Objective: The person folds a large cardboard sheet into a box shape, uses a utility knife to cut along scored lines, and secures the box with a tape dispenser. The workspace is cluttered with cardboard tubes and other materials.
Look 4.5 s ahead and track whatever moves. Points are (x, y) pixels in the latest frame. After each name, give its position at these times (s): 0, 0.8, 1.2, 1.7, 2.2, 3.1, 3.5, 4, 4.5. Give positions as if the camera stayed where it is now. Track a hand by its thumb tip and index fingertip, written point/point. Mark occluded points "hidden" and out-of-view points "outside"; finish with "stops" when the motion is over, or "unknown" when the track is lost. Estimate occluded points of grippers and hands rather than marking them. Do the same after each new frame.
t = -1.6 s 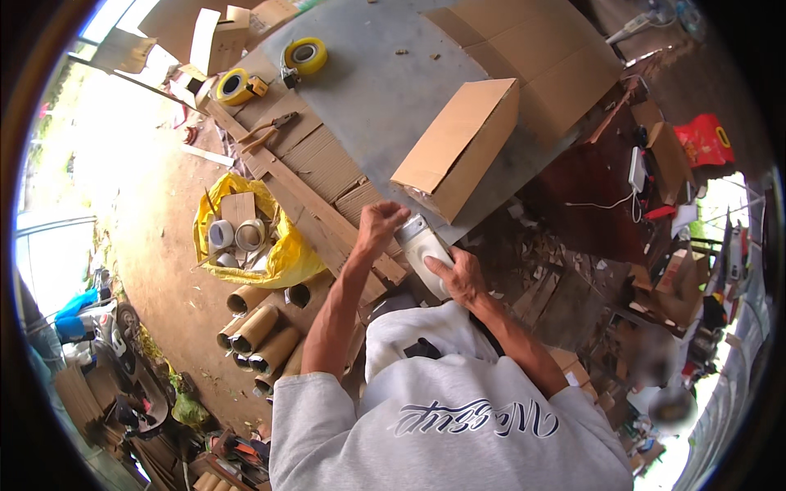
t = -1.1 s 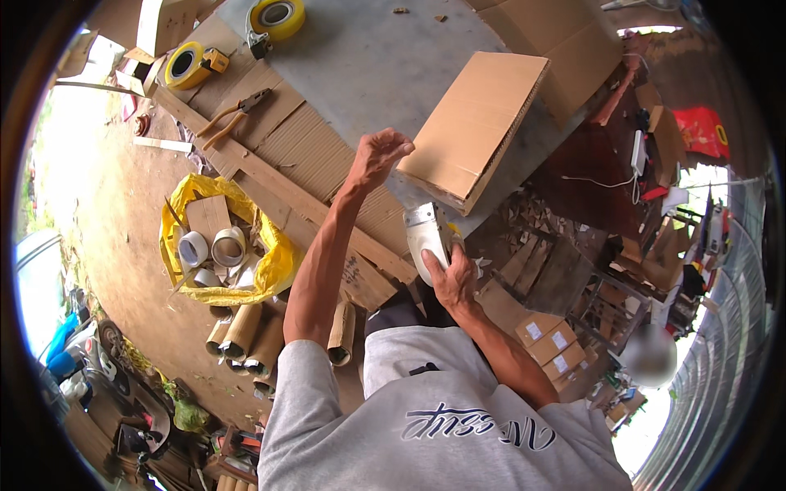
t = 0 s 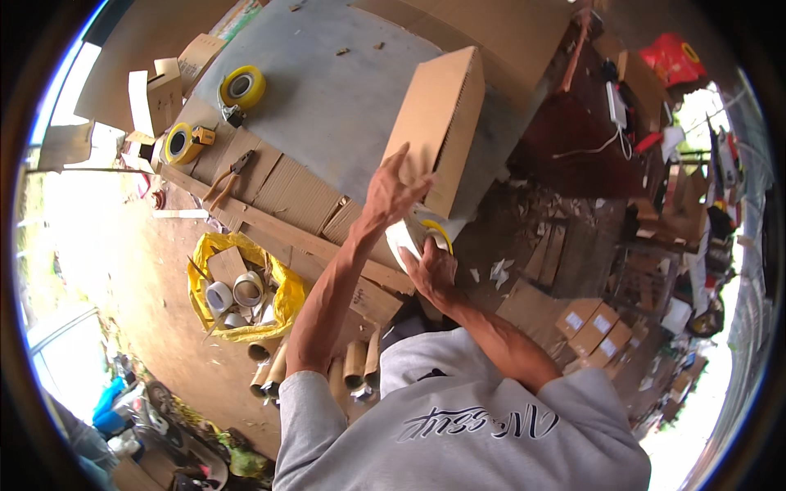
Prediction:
white tape dispenser with yellow roll: (418, 242) (497, 229) (495, 187) (490, 202) (499, 214) (497, 259) (469, 278) (410, 260) (392, 232)
left hand: (431, 180)/(404, 146) (422, 197)/(405, 140) (423, 196)/(409, 141) (430, 195)/(414, 140) (372, 173)/(376, 176) (409, 210)/(391, 203) (440, 249)/(442, 235) (368, 207)/(367, 205) (364, 162)/(364, 165)
right hand: (400, 251)/(423, 246) (478, 251)/(493, 233) (475, 199)/(491, 178) (470, 204)/(476, 213) (493, 211)/(510, 218) (501, 275)/(505, 262) (471, 303)/(485, 282) (409, 278)/(431, 267) (375, 251)/(399, 244)

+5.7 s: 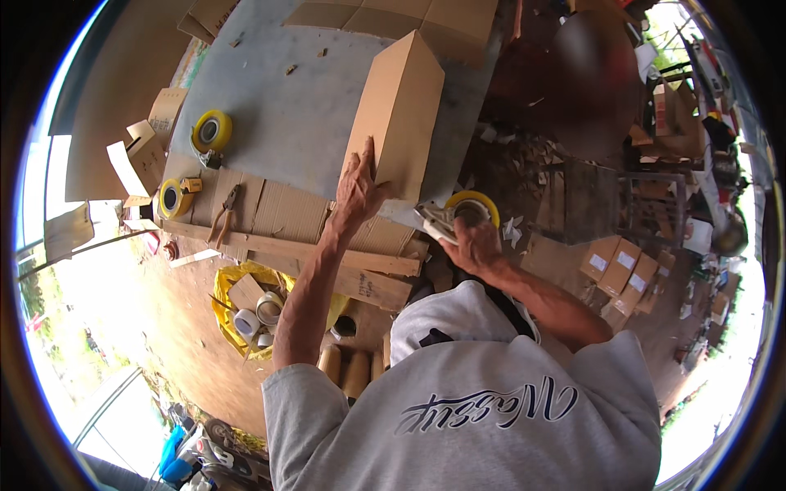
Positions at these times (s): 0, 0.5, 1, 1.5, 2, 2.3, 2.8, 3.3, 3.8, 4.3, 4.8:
white tape dispenser with yellow roll: (458, 218) (457, 179) (456, 185) (455, 175) (496, 202) (490, 226) (483, 220) (427, 243) (408, 232) (412, 229) (426, 231)
left hand: (388, 186)/(365, 138) (391, 186)/(367, 139) (394, 184)/(370, 139) (389, 180)/(363, 138) (337, 162)/(350, 164) (340, 154)/(344, 155) (402, 203)/(389, 194) (397, 214)/(402, 217) (338, 160)/(344, 160) (365, 149)/(336, 136) (399, 177)/(379, 128)
right hand: (442, 245)/(456, 226) (445, 200)/(456, 178) (435, 198)/(445, 197) (433, 190)/(444, 181) (493, 206)/(507, 208) (492, 231)/(504, 234) (486, 246)/(498, 227) (433, 258)/(446, 242) (403, 252)/(425, 244) (405, 250)/(425, 240) (410, 255)/(428, 246)

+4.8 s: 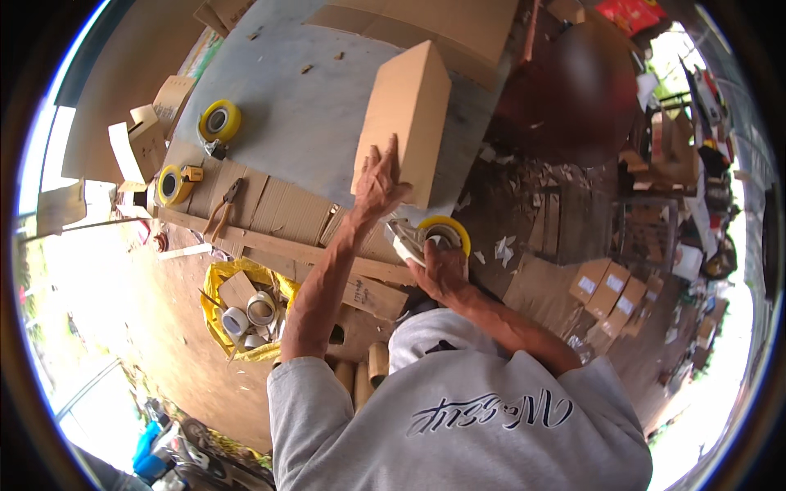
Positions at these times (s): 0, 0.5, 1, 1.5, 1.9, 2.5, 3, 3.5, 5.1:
long folded cardboard box: (405, 125) (410, 119) (410, 120) (406, 119) (406, 121) (410, 122) (394, 122) (425, 134) (422, 125)
white tape dispenser with yellow roll: (429, 241) (482, 209) (471, 188) (469, 192) (469, 190) (486, 178) (537, 211) (531, 183) (456, 202)
left hand: (406, 186)/(391, 135) (405, 189)/(388, 139) (407, 191)/(388, 138) (407, 186)/(390, 136) (412, 175)/(397, 133) (410, 170)/(387, 132) (345, 161)/(349, 163) (387, 189)/(381, 187) (365, 161)/(362, 162)
right hand: (410, 264)/(429, 256) (469, 233)/(483, 215) (453, 202)/(466, 185) (442, 205)/(452, 205) (440, 198)/(450, 196) (455, 177)/(464, 176) (536, 205)/(544, 209) (546, 190)/(534, 187) (467, 200)/(464, 205)

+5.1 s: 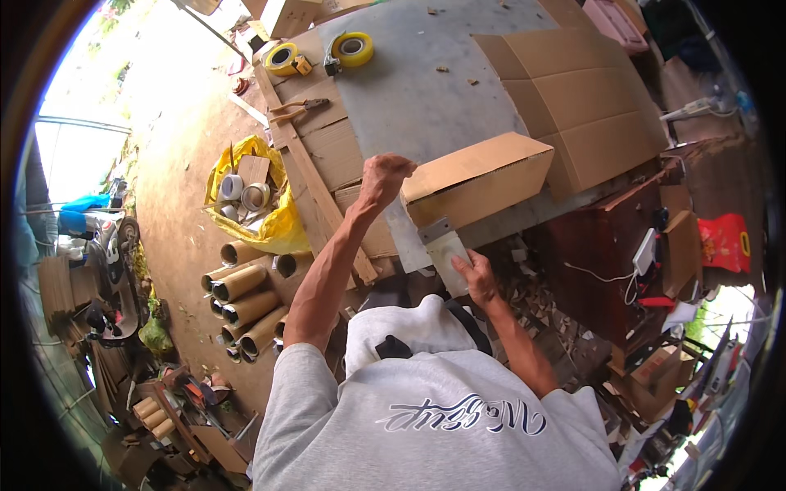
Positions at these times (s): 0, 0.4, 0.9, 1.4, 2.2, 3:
long folded cardboard box: (476, 182) (476, 182) (480, 178) (482, 180) (483, 185) (447, 125)
white tape dispenser with yellow roll: (447, 254) (441, 251) (436, 245) (436, 250) (455, 300) (415, 207)
left hand: (412, 168)/(410, 167) (412, 175)/(410, 174) (417, 184)/(414, 180) (440, 201)/(431, 185) (446, 166)/(438, 162) (398, 104)/(393, 109)
right hand: (454, 259)/(452, 262) (448, 255)/(444, 256) (444, 249)/(440, 249) (441, 244)/(435, 241) (463, 303)/(458, 300) (423, 208)/(423, 216)

